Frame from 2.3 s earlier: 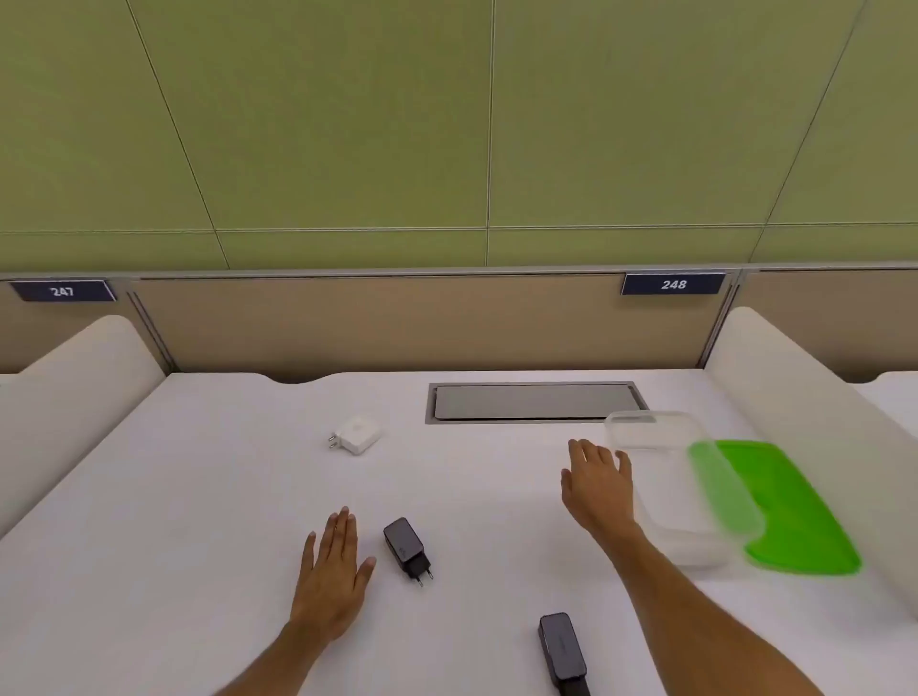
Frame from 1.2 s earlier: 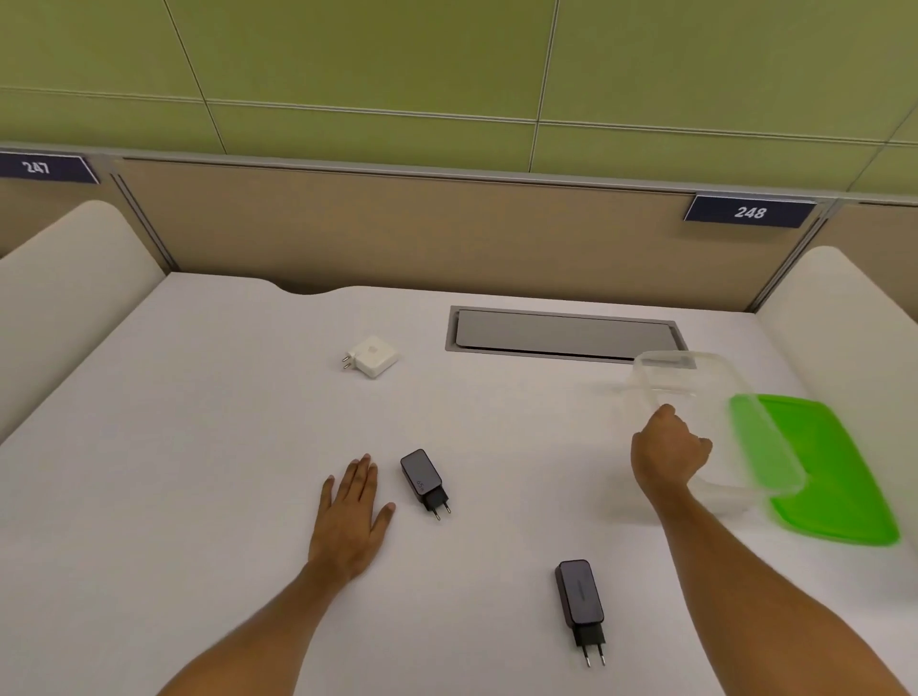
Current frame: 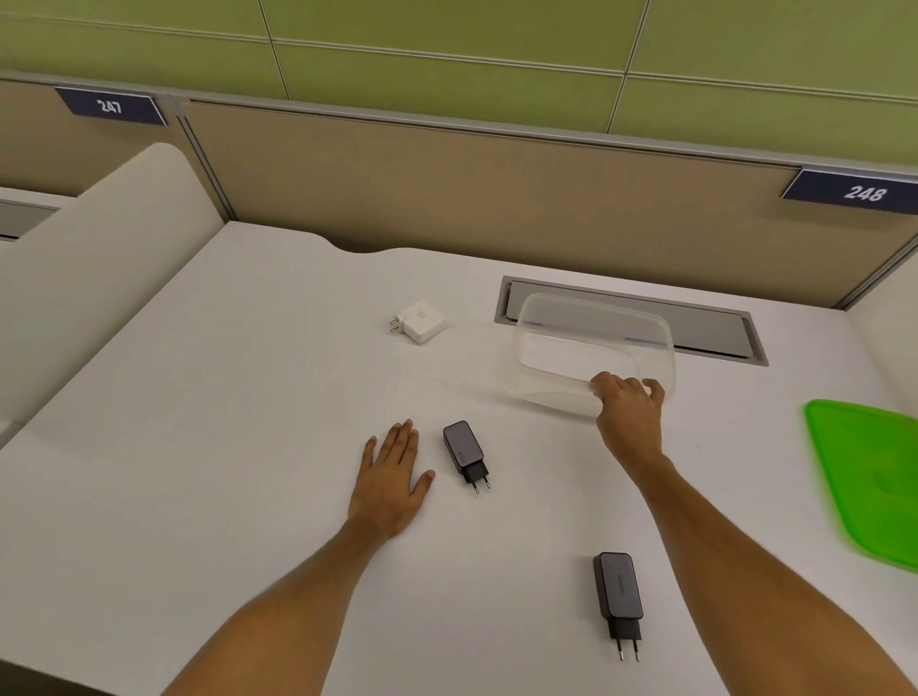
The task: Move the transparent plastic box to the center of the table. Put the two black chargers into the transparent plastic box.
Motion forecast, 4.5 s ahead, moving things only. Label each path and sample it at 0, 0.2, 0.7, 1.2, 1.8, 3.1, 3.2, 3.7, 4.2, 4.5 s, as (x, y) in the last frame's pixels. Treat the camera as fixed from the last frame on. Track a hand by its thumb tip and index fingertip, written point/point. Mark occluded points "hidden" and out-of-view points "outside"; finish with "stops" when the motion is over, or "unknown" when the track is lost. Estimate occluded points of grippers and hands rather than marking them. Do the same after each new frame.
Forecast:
small black charger: (465, 452) (465, 452) (465, 452) (460, 445) (499, 365) (562, 367) (564, 366) (571, 370) stops
large black charger: (618, 596) (618, 596) (618, 596) (618, 596) (618, 596) (618, 596) (618, 596) (618, 596) (618, 596) (617, 622)
right hand: (623, 410)/(599, 392) (621, 407)/(600, 391) (490, 414)/(499, 394) (445, 448)/(470, 434) (493, 368)/(509, 367) (573, 357)/(582, 349) (582, 345)/(587, 338) (596, 387)/(598, 376) (585, 509)/(604, 497) (581, 558)/(614, 541)

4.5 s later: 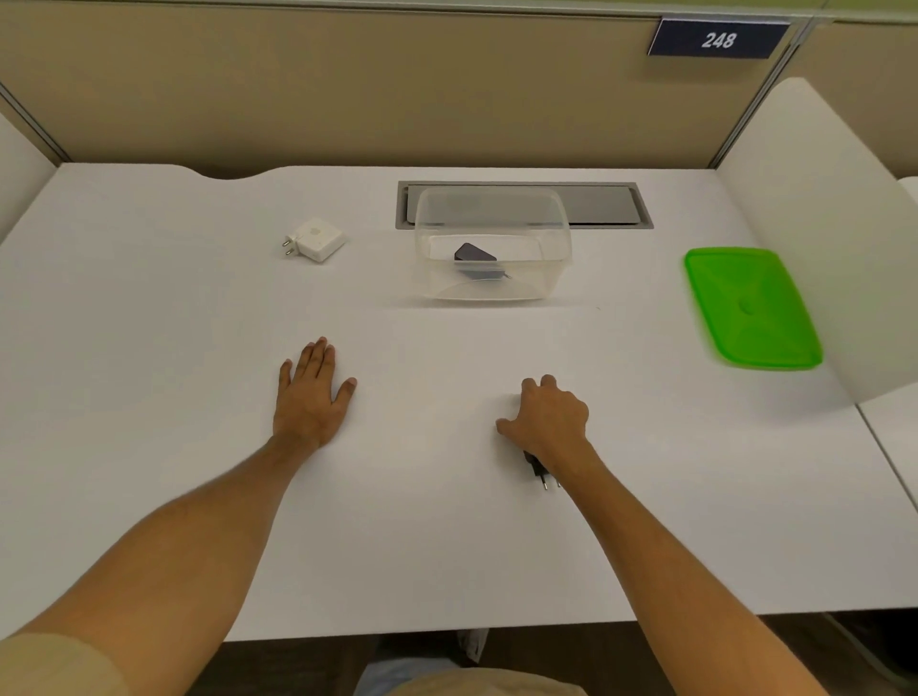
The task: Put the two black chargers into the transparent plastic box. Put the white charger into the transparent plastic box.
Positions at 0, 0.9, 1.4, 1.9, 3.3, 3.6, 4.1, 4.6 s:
large black charger: (536, 459) (504, 319) (464, 206) (486, 233) (516, 255) stops
white charger: (316, 240) (316, 240) (316, 240) (316, 240) (302, 247) (303, 239) (369, 146) (437, 200)
right hand: (503, 419)/(531, 399) (501, 308)/(509, 295) (475, 212)/(479, 199) (495, 236)/(497, 227) (321, 248)/(293, 228) (321, 242)/(299, 216) (382, 172)/(382, 119) (443, 227)/(447, 177)

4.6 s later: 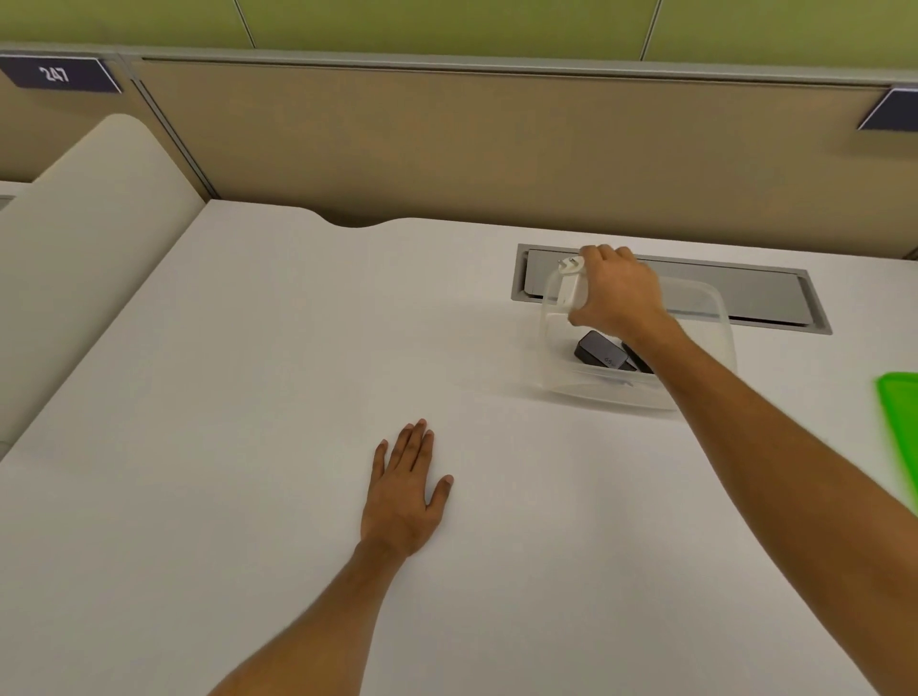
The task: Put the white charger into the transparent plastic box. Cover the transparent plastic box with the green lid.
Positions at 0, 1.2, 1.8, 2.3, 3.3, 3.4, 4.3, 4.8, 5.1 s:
white charger: (571, 286) (568, 341) (583, 340) (583, 340) (583, 340) (583, 340) (583, 340) hidden hidden
green plastic lid: (904, 423) (904, 423) (904, 423) (904, 423) outside outside (638, 292) (613, 303) (616, 309)
left hand: (445, 474)/(425, 429) (443, 475)/(425, 428) (445, 476)/(425, 430) (446, 479)/(424, 434) (450, 480)/(428, 432) (459, 476)/(438, 427) (585, 291)/(581, 281) (570, 272)/(544, 271) (574, 281)/(560, 270)
right hand: (575, 319)/(588, 263) (586, 352)/(560, 312) (697, 330)/(699, 297) (877, 451)/(892, 430) outside outside (840, 235)/(822, 234) (752, 266)/(777, 232) (733, 275)/(749, 263)

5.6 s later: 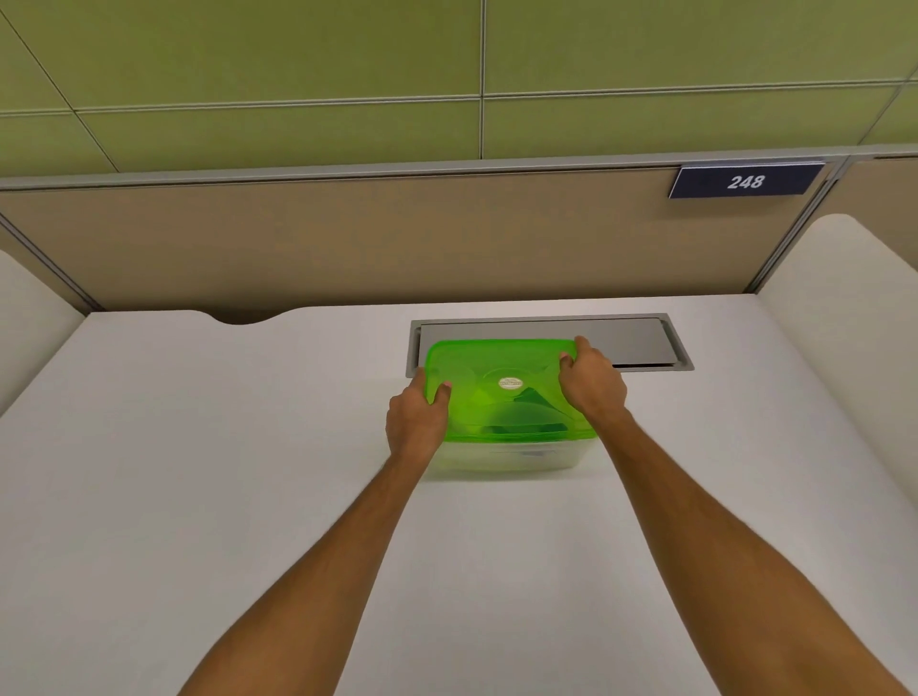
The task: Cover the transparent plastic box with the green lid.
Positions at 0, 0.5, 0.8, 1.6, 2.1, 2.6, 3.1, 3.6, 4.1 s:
green plastic lid: (509, 389) (511, 392) (512, 394) (514, 402) (513, 403) (513, 408) (515, 410) stops
left hand: (444, 380)/(426, 369) (437, 388)/(430, 397) (432, 393)/(425, 401) (440, 401)/(438, 440) (440, 350)/(435, 365) (436, 338)/(437, 359) (437, 344)/(441, 366) stops
right hand: (566, 350)/(578, 340) (562, 362)/(596, 365) (560, 357)/(595, 368) (592, 381)/(600, 403) (590, 380)/(602, 403) (587, 381)/(603, 399) (574, 345)/(592, 362) (575, 348)/(575, 361) (575, 347)/(577, 360)

